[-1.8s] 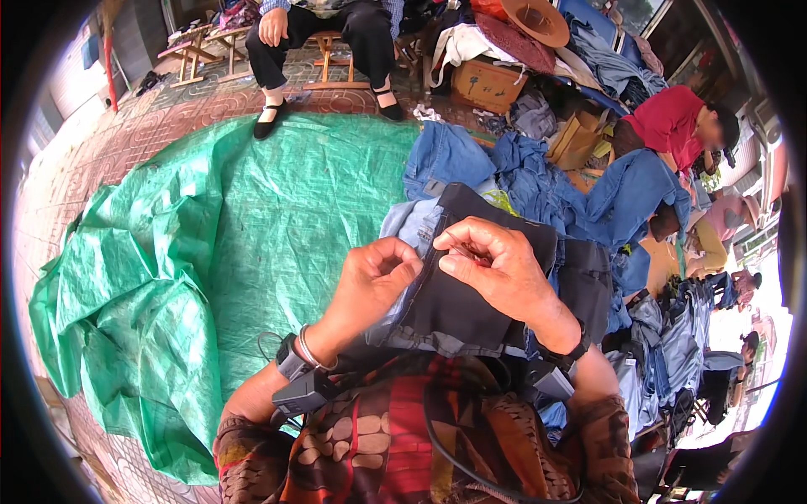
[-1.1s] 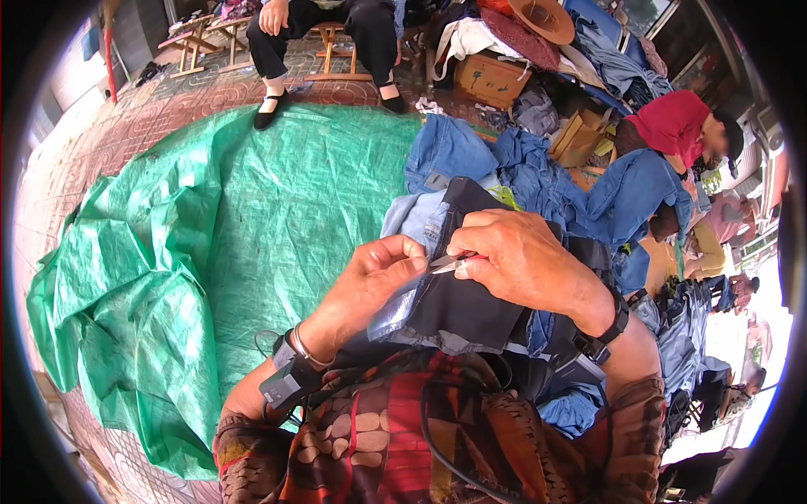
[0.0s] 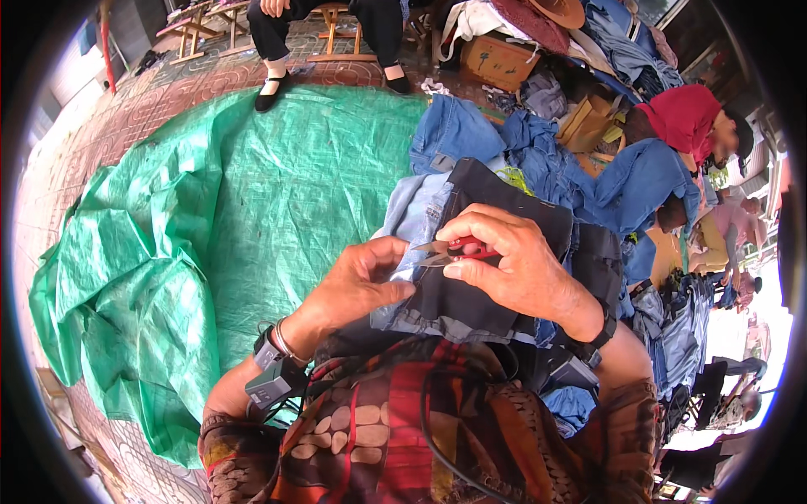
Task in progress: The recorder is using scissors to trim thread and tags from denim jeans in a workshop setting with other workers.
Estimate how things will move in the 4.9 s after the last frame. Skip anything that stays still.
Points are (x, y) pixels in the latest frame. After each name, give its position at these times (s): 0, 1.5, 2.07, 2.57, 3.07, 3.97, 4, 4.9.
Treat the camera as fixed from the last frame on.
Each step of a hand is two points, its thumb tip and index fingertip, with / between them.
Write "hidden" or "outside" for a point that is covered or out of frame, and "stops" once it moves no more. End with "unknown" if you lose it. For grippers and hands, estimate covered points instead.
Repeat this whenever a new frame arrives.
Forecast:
red-handled thread snips: (451, 251) (473, 281) (472, 276) (495, 262) (474, 265) (466, 257) stops
inside-out jeans with black lining: (485, 290) (518, 238) (522, 230) (522, 224) (509, 290) (500, 287) stops
white garment tag: (406, 261) (423, 270) (424, 266) (424, 264) (426, 260) stops
left hand: (417, 291)/(421, 255) (437, 290)/(445, 282) (438, 288)/(448, 275) (437, 285)/(448, 271) (437, 280)/(446, 274) (432, 276)/(447, 267) stops
right hand: (454, 274)/(452, 247) (475, 293)/(476, 266) (474, 288)/(474, 264) (481, 278)/(483, 257) (487, 270)/(483, 250) (483, 263)/(476, 248) (482, 264)/(476, 250) (479, 263)/(469, 244)

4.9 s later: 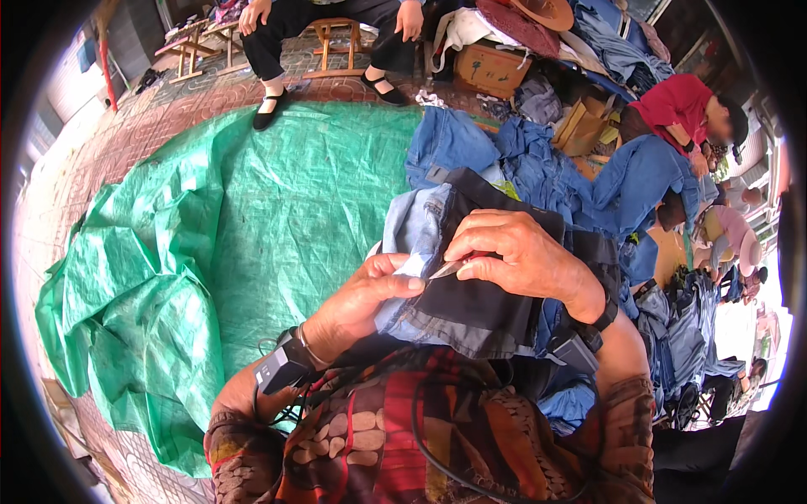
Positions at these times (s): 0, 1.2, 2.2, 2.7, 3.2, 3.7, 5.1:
red-handled thread snips: (451, 266) (433, 259) hidden hidden hidden hidden (444, 305)
inside-out jeans with black lining: (485, 300) (473, 300) (510, 240) (513, 243) (510, 248) (526, 273) (527, 272)
white garment tag: (411, 267) (367, 276) hidden hidden hidden (348, 279) (272, 249)
left hand: (417, 285)/(435, 275) (339, 263)/(343, 254) (335, 251)/(335, 253) (321, 243)/(317, 257) (326, 248)/(318, 255) (348, 287)/(349, 299) (227, 255)/(228, 295)
right hand: (464, 274)/(453, 255) (411, 266)/(398, 242) (361, 258)/(369, 233) (370, 279)/(375, 259) (376, 289)/(381, 266) (401, 314)/(419, 296) (430, 331)/(440, 311)

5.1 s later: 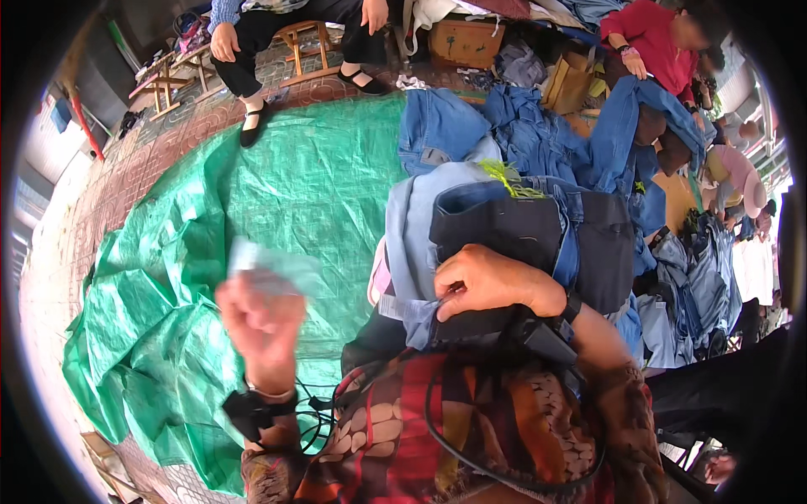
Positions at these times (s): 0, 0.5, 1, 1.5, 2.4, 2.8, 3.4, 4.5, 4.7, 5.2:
red-handled thread snips: (454, 289) (451, 280) (477, 260) (625, 278) (673, 315) (693, 245) (670, 278) hidden hidden (688, 238)
white garment tag: (272, 265) (310, 234) hidden hidden hidden hidden hidden hidden hidden hidden
left hand: (231, 279)/(240, 317) (295, 237)/(302, 259) (332, 254)/(329, 262) (341, 234)/(344, 236) (363, 212)/(366, 210) (370, 207)/(373, 205) (381, 195)/(384, 192) (373, 195)/(375, 189) (374, 193)/(376, 187) (366, 198)/(368, 189)
right hand: (444, 316)/(452, 295) (441, 301)/(436, 286) (463, 287)/(469, 268) (613, 269)/(611, 263) (672, 311)/(672, 314) (683, 248)/(691, 244) (665, 285)/(670, 284) (684, 227)/(688, 225) (681, 223)/(683, 224) (681, 234)/(683, 230)

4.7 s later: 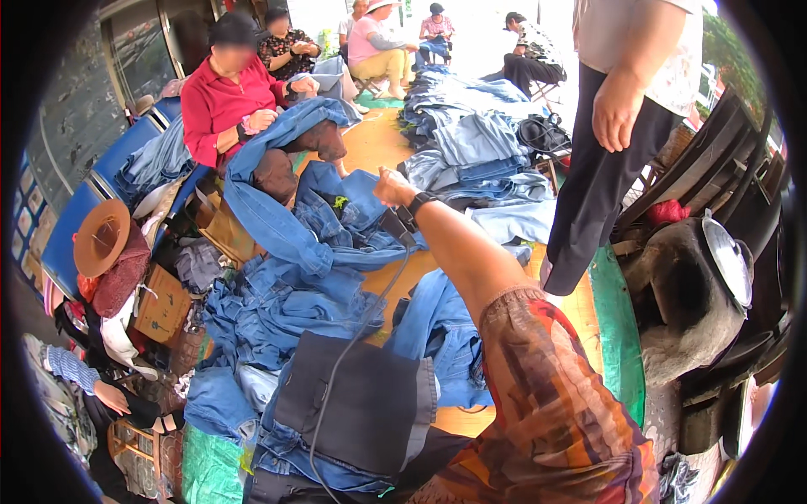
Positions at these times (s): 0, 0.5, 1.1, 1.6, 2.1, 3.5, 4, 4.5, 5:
red-handled thread snips: hidden (390, 195) (591, 500) outside outside outside (603, 497) outside (552, 492)
left hand: outside outside outside outside outside/(253, 499) outside outside outside outside
right hand: (377, 188)/(380, 182) (381, 208)/(380, 197) outside outside outside outside outside outside outside

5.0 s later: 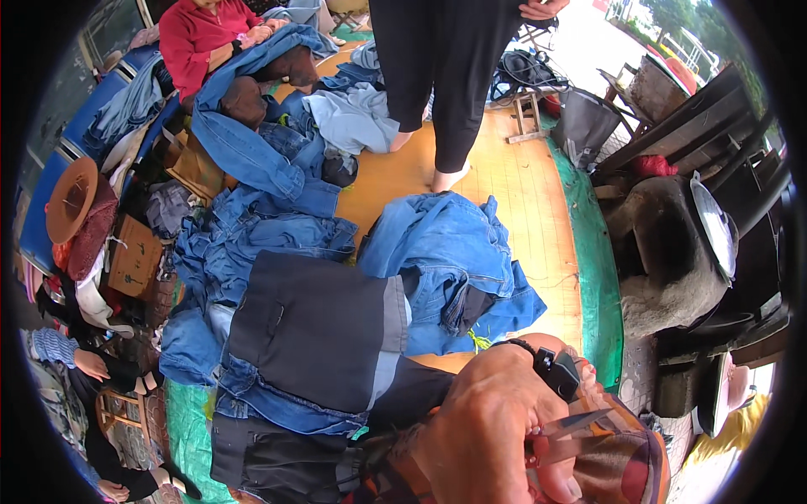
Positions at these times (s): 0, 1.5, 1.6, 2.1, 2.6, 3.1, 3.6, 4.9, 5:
red-handled thread snips: (557, 440) (307, 350) (306, 351) (297, 348) (258, 403) (235, 441) (247, 498) (353, 320) (366, 309)
inside-out jeans with black lining: (300, 378) (300, 378) (300, 378) (300, 378) (314, 392) (321, 394) (325, 412) (310, 381) (310, 379)
left hand: (237, 474)/(239, 466) outside/(255, 497) outside/(256, 499) (231, 493)/(228, 484) (262, 494)/(256, 481) (267, 490)/(256, 486) (266, 495)/(245, 486) outside outside
right hand: (579, 499)/(551, 490) (299, 380)/(309, 359) (296, 380)/(311, 354) (298, 380)/(311, 360) (264, 419)/(249, 416) (242, 449)/(226, 449) (244, 491)/outside (346, 352)/(360, 335) (350, 338)/(367, 325)

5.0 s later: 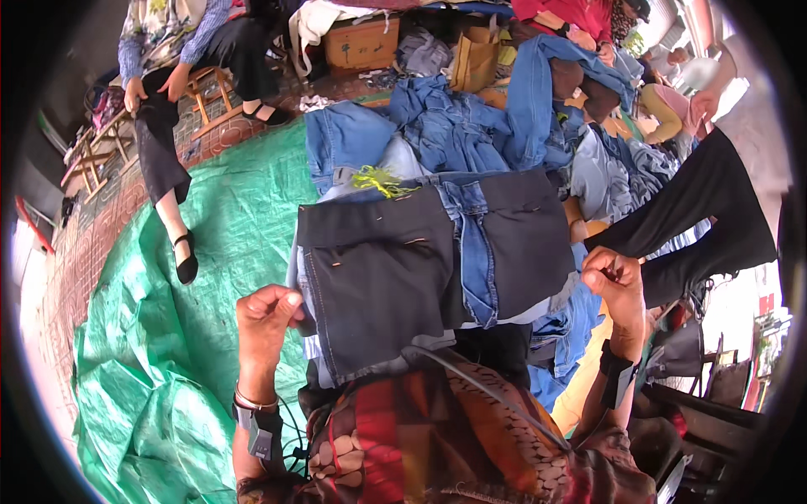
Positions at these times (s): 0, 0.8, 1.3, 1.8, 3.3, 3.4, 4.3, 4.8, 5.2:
red-handled thread snips: (610, 273) (605, 277) (568, 266) (578, 262) (584, 260) (579, 257) (555, 235) (570, 224) (554, 229)
inside-out jeans with black lining: (439, 262) (436, 261) (468, 257) (470, 252) (488, 267) (491, 268) (494, 281) stops
left hand: (298, 295)/(299, 300) (322, 204)/(321, 169) (442, 208)/(449, 178) (432, 222)/(449, 185) (506, 210)/(516, 188) (513, 217)/(523, 192) (520, 239)/(535, 200) (519, 236)/(524, 195) (519, 237)/(524, 197)
right hand: (585, 275)/(588, 280) (590, 273)/(594, 267) (542, 262)/(550, 257) (551, 256)/(557, 256) (565, 257)/(576, 243) (563, 258)/(576, 235) (548, 246)/(560, 226) (558, 234)/(570, 217) (547, 238)/(559, 218)

